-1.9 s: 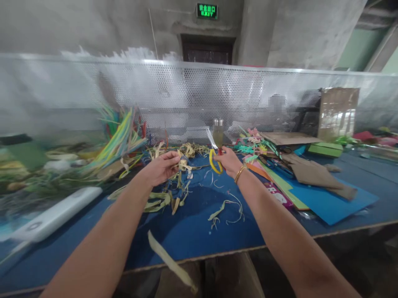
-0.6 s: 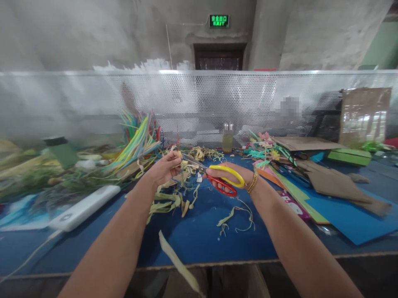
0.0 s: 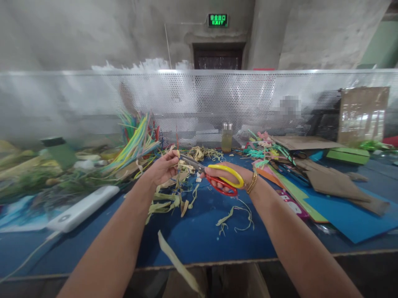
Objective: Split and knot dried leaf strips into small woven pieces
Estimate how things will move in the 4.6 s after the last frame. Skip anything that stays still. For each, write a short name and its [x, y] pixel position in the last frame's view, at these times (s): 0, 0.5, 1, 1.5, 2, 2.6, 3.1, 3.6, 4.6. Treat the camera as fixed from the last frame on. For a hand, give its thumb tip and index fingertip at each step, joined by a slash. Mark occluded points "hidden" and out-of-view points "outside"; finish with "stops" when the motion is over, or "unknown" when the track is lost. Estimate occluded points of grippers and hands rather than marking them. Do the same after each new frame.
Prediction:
yellow and red handled scissors: [209, 173] [208, 172] [209, 173] [223, 166] [234, 174] [239, 174] stops
small knotted dried leaf piece: [178, 159] [177, 158] [177, 157] [184, 159] [196, 164] [203, 167] [203, 169] [204, 169] [200, 168]
left hand: [179, 161]/[177, 157] [179, 161]/[178, 156] [178, 162]/[177, 156] [183, 160]/[183, 156] [195, 162]/[192, 160] [207, 171]/[204, 164] [208, 173]/[204, 169] [209, 172]/[205, 169] [201, 162]/[196, 167]
right hand: [204, 169]/[203, 181] [204, 169]/[201, 182] [201, 174]/[202, 184] [220, 167]/[226, 161] [236, 171]/[239, 168] [208, 168]/[208, 170] [209, 170]/[210, 172] [210, 169]/[211, 172] [203, 172]/[204, 174]

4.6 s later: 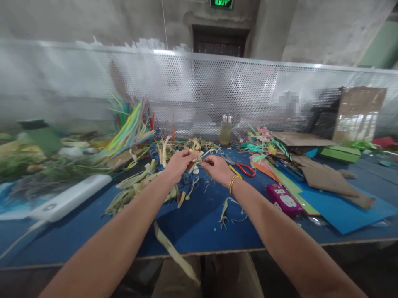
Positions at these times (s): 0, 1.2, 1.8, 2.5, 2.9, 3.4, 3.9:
yellow and red handled scissors: [238, 167] [238, 167] [238, 167] [232, 168] [234, 168] [222, 160] [223, 162]
small knotted dried leaf piece: [198, 160] [199, 157] [201, 153] [192, 148] [191, 154] [189, 155] [176, 146]
left hand: [200, 153]/[195, 159] [198, 151]/[197, 156] [201, 153]/[200, 153] [191, 148]/[191, 149] [195, 153]/[194, 152] [192, 152]/[190, 153] [178, 149]/[174, 152]
right hand: [201, 164]/[202, 167] [200, 161]/[202, 164] [204, 156]/[206, 158] [235, 172]/[239, 166] [237, 173]/[240, 166] [218, 167]/[215, 161] [216, 167]/[218, 161]

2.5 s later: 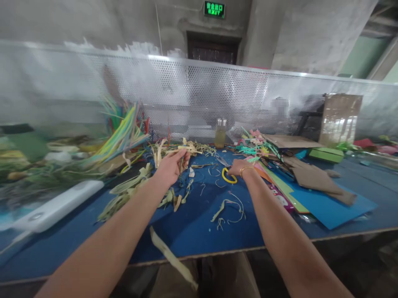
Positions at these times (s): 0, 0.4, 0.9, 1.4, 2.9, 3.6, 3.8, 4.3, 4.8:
yellow and red handled scissors: [228, 170] [229, 169] [218, 162] [219, 164] [212, 169] [210, 170] [210, 170] [218, 160] [220, 159]
small knotted dried leaf piece: [188, 151] [188, 156] [186, 158] [172, 149] [186, 157] [187, 157] [188, 157] [188, 156] [203, 159]
left hand: [187, 150]/[188, 152] [192, 155]/[190, 155] [189, 154]/[186, 156] [175, 152]/[171, 155] [189, 152]/[186, 153] [192, 156]/[189, 158] [191, 156]/[188, 157] [191, 154]/[189, 155] [205, 163]/[202, 160]
right hand: [230, 174]/[234, 168] [233, 174]/[235, 167] [214, 169]/[211, 163] [212, 169]/[214, 163] [206, 173]/[207, 172] [204, 175]/[209, 178] [204, 175]/[209, 178] [209, 162]/[213, 162] [210, 163]/[215, 154]

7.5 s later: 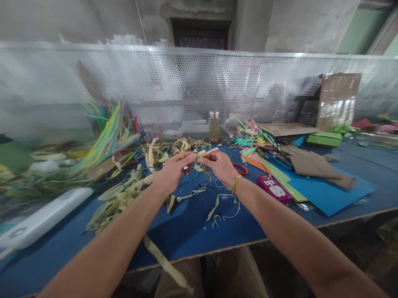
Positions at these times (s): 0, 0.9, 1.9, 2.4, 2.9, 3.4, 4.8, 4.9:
yellow and red handled scissors: [238, 167] [238, 167] [238, 167] [238, 167] [238, 167] [238, 167] [222, 168] [223, 168]
small knotted dried leaf piece: [202, 154] [198, 156] [197, 157] [196, 154] [200, 156] [200, 161] [184, 150] [183, 150]
left hand: [196, 157]/[196, 155] [196, 158]/[192, 163] [196, 158]/[195, 160] [195, 158]/[192, 161] [198, 158]/[197, 160] [205, 165]/[201, 165] [184, 153]/[180, 155] [184, 153]/[179, 156]
right hand: [198, 161]/[200, 160] [197, 162]/[199, 158] [208, 148]/[203, 159] [204, 153]/[202, 158] [202, 155]/[203, 156] [201, 155]/[204, 161] [232, 174]/[231, 165] [231, 173]/[232, 163]

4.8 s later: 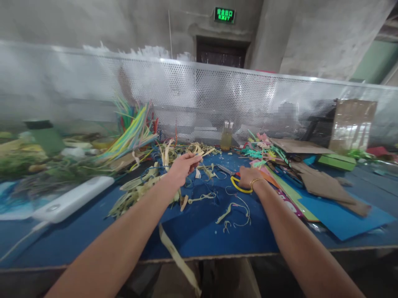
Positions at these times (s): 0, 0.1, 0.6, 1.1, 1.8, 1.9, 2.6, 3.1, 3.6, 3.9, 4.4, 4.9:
yellow and red handled scissors: [235, 177] [236, 177] [229, 165] [219, 173] [220, 171] [220, 171] [220, 171] [220, 172] [223, 167] [224, 166] [222, 167] [222, 169]
small knotted dried leaf piece: [203, 155] [202, 155] [198, 150] [199, 147] [202, 151] [203, 151] [202, 152] [201, 153] [197, 153] [205, 157] [210, 160] [206, 168]
left hand: [203, 158]/[198, 160] [202, 158]/[197, 160] [195, 152]/[191, 154] [195, 151]/[192, 153] [201, 154]/[197, 157] [201, 155]/[197, 157] [201, 155]/[198, 157] [202, 154]/[197, 156] [200, 153]/[196, 155] [208, 159]/[203, 160] [211, 162]/[207, 162] [205, 156]/[206, 161]
right hand: [242, 184]/[242, 175] [241, 183]/[242, 173] [222, 176]/[219, 163] [210, 173]/[211, 175] [212, 169]/[216, 176] [212, 169]/[216, 176] [211, 170]/[217, 176] [211, 169]/[216, 177] [215, 166]/[217, 171] [214, 171]/[218, 162] [212, 172]/[216, 164] [214, 177]/[215, 167]

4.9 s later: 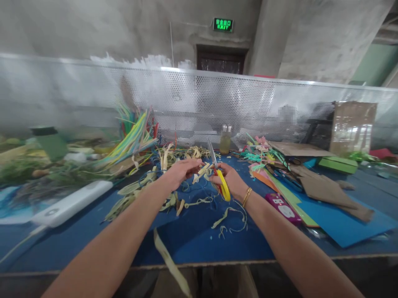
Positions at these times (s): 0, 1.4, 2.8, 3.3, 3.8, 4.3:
small knotted dried leaf piece: [202, 171] [192, 161] [199, 165] stops
left hand: [201, 160]/[203, 164] [195, 157]/[197, 157] [201, 163]/[204, 161] stops
right hand: [210, 180]/[212, 170] [208, 181]/[211, 189] stops

